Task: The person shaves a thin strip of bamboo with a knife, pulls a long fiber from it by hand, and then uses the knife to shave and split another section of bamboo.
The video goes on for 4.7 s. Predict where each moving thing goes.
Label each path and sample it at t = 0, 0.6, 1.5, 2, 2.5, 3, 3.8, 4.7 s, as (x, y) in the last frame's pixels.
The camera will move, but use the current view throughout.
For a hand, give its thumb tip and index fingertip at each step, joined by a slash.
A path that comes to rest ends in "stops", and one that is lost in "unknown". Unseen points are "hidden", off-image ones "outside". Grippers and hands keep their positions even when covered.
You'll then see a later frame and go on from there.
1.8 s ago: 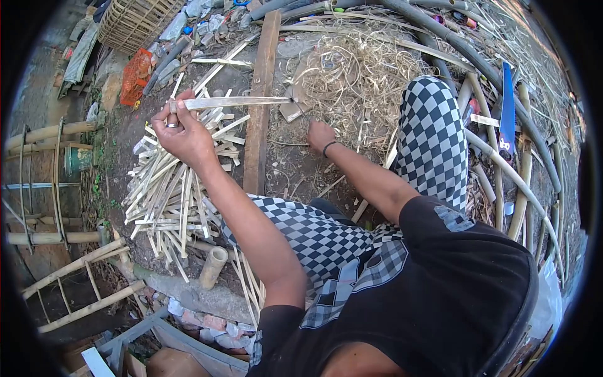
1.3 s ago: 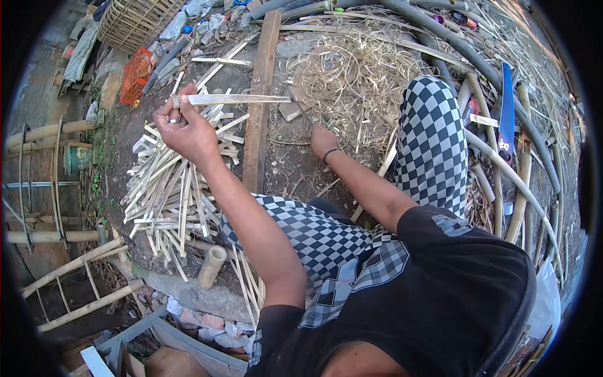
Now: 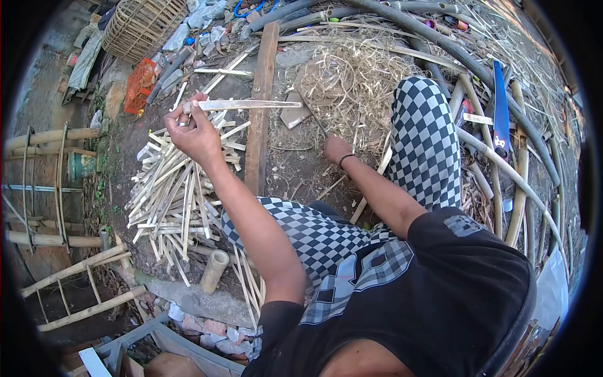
thin flat bamboo strip: (243, 104) (244, 107) (246, 106) (248, 106) (242, 119) (242, 123) (245, 119) (236, 129)
long dark-bladed knife: (318, 123) (321, 133) (274, 122) (270, 127) (267, 131) (255, 140) (238, 121) (241, 123)
left hand: (195, 101)/(186, 104) (200, 97)/(193, 89) (209, 92)/(203, 86) (201, 95)/(199, 90) (180, 99)/(188, 98) (160, 119)/(186, 103) (166, 110)/(200, 106) (154, 136)/(182, 138)
right hand: (329, 140)/(332, 136) (321, 143)/(322, 148) (282, 132)/(288, 136) (277, 136)/(283, 141) (277, 141)/(283, 143) (272, 153)/(276, 155) (252, 140)/(257, 135) (258, 141)/(259, 134)

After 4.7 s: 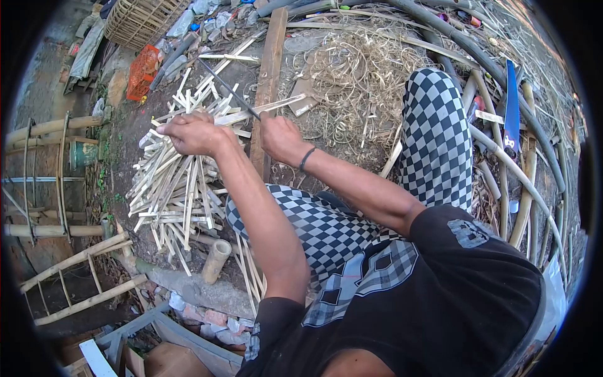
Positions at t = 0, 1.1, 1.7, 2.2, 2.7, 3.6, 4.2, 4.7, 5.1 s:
thin flat bamboo strip: (243, 115) (250, 109) (245, 109) (244, 107) (243, 108) (241, 109) (241, 106) (260, 85) (264, 85)
long dark-bladed knife: (248, 108) (290, 102) (292, 98) (275, 102) (278, 105) (310, 103) (310, 102) (320, 110) (282, 95)
left hand: (154, 122)/(184, 124) (158, 117)/(190, 119) (157, 120)/(185, 116) (157, 113)/(186, 114) (158, 112)/(186, 117) (158, 111)/(186, 117) (160, 108)/(189, 110) (225, 66)/(224, 57) (208, 61)/(231, 67)
right hand: (265, 128)/(266, 121) (301, 117)/(301, 113) (305, 113)/(306, 110) (292, 114)/(293, 112) (297, 116)/(294, 112) (322, 120)/(322, 119) (322, 120)/(324, 118) (322, 119)/(325, 120) (292, 108)/(295, 102)

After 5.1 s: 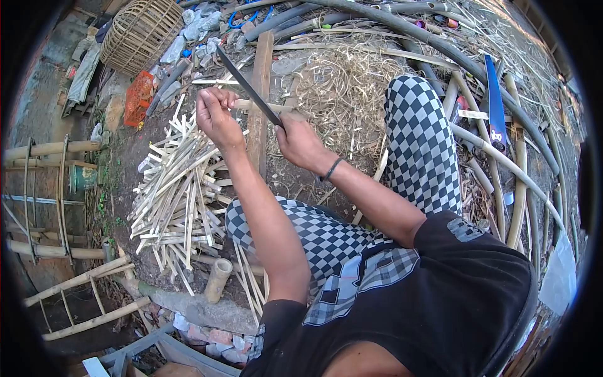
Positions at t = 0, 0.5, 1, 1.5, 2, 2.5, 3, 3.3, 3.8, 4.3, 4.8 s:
thin flat bamboo strip: (253, 106) (239, 117) (234, 122) (234, 124) (234, 121) (232, 124) (237, 107) (242, 103) (245, 99) (242, 107) (241, 109)
long dark-bladed knife: (270, 115) (257, 112) (257, 111) (263, 115) (274, 116) (298, 124) (284, 121) (255, 113) (265, 108) (243, 115) (245, 116)
left hand: (203, 86)/(223, 91) (172, 122)/(199, 125) (167, 132)/(186, 135) (167, 136)/(184, 142) (168, 131)/(188, 137) (168, 134)/(186, 139) (177, 106)/(188, 99) (189, 96)/(206, 102) (191, 90)/(204, 94) (180, 108)/(191, 112) (176, 112)/(190, 116)
right hand: (280, 126)/(282, 121) (268, 123)/(271, 121) (271, 123)/(271, 118) (276, 124)/(274, 118) (287, 120)/(286, 115) (305, 137)/(307, 135) (290, 131)/(294, 130) (272, 126)/(275, 123) (276, 119)/(277, 117) (264, 126)/(267, 123) (267, 132)/(266, 126)

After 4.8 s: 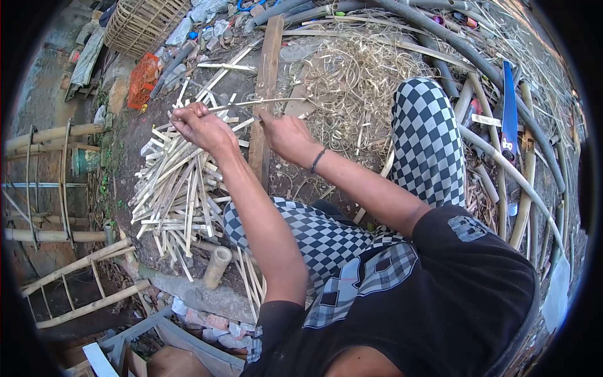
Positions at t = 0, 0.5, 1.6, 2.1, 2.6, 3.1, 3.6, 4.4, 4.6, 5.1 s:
long dark-bladed knife: (247, 109) (276, 109) (320, 111) (246, 108) (246, 112) (242, 114) (250, 109) (310, 106) (284, 107) (318, 118)
left hand: (172, 108)/(187, 111) (168, 109)/(183, 112) (167, 107)/(180, 111) (174, 100)/(198, 108) (172, 113)/(196, 115) (168, 122)/(188, 119) (169, 121)/(192, 121) (173, 122)/(186, 127) (169, 118)/(187, 120) (167, 124)/(186, 128)
right hand: (270, 127)/(270, 121) (289, 122)/(287, 115) (330, 127)/(330, 125) (266, 122)/(269, 119) (263, 126)/(265, 122) (266, 130)/(266, 125) (271, 124)/(269, 118) (320, 120)/(320, 119) (297, 119)/(296, 114) (324, 131)/(328, 128)

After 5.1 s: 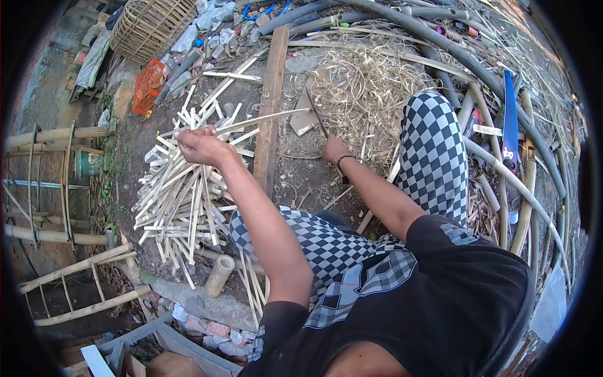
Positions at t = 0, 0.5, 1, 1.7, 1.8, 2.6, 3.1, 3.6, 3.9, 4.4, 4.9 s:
thin flat bamboo strip: (251, 121) (264, 62) (320, 35) (303, 72) (299, 74) (259, 68) (262, 86) (265, 91) (269, 92) (269, 89) (266, 97)
long dark-bladed knife: (323, 129) (297, 23) (331, 11) (276, 65) (277, 66) (280, 62) (284, 62) (282, 62) (279, 65) (259, 57) (256, 69)
left hand: (176, 133)/(194, 137) (166, 152)/(176, 155) (239, 52)/(211, 46) (310, 44)/(292, 31) (308, 44)/(290, 33) (248, 59)/(241, 56) (235, 73)/(235, 60) (242, 76)/(242, 69) (227, 65)/(214, 49) (230, 62)/(221, 53) (231, 62)/(221, 62)
right hand: (329, 142)/(333, 139) (283, 20)/(287, 37) (318, 18)/(322, 28) (290, 87)/(293, 79) (289, 85)/(293, 79) (273, 76)/(277, 75) (275, 73)/(280, 74) (275, 75)/(279, 74) (274, 74)/(277, 75) (265, 60)/(265, 73) (261, 71)/(269, 75)

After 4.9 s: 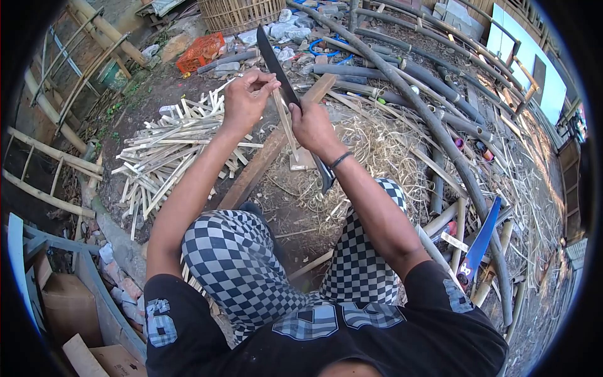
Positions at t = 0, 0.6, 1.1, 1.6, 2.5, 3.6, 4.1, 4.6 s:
thin flat bamboo strip: (285, 123) (284, 122) (280, 123) (279, 128) (278, 128) (272, 130) (269, 129) (266, 127)
long dark-bladed knife: (291, 98) (289, 92) (286, 107) (282, 107) (288, 124) (294, 145) (283, 129) (285, 141)
left hand: (278, 83)/(271, 77) (273, 81)/(270, 77) (267, 82)/(263, 78) (266, 85)/(263, 82) (261, 87)/(258, 83) (262, 87)/(256, 83) (254, 90)/(250, 85) (246, 91)/(242, 88)
right hand: (294, 102)/(297, 108) (288, 96)/(293, 104) (286, 109)/(291, 115) (283, 115)/(290, 119) (292, 126)/(299, 128) (302, 157)/(308, 156) (286, 137)/(289, 137) (292, 156)/(296, 155)

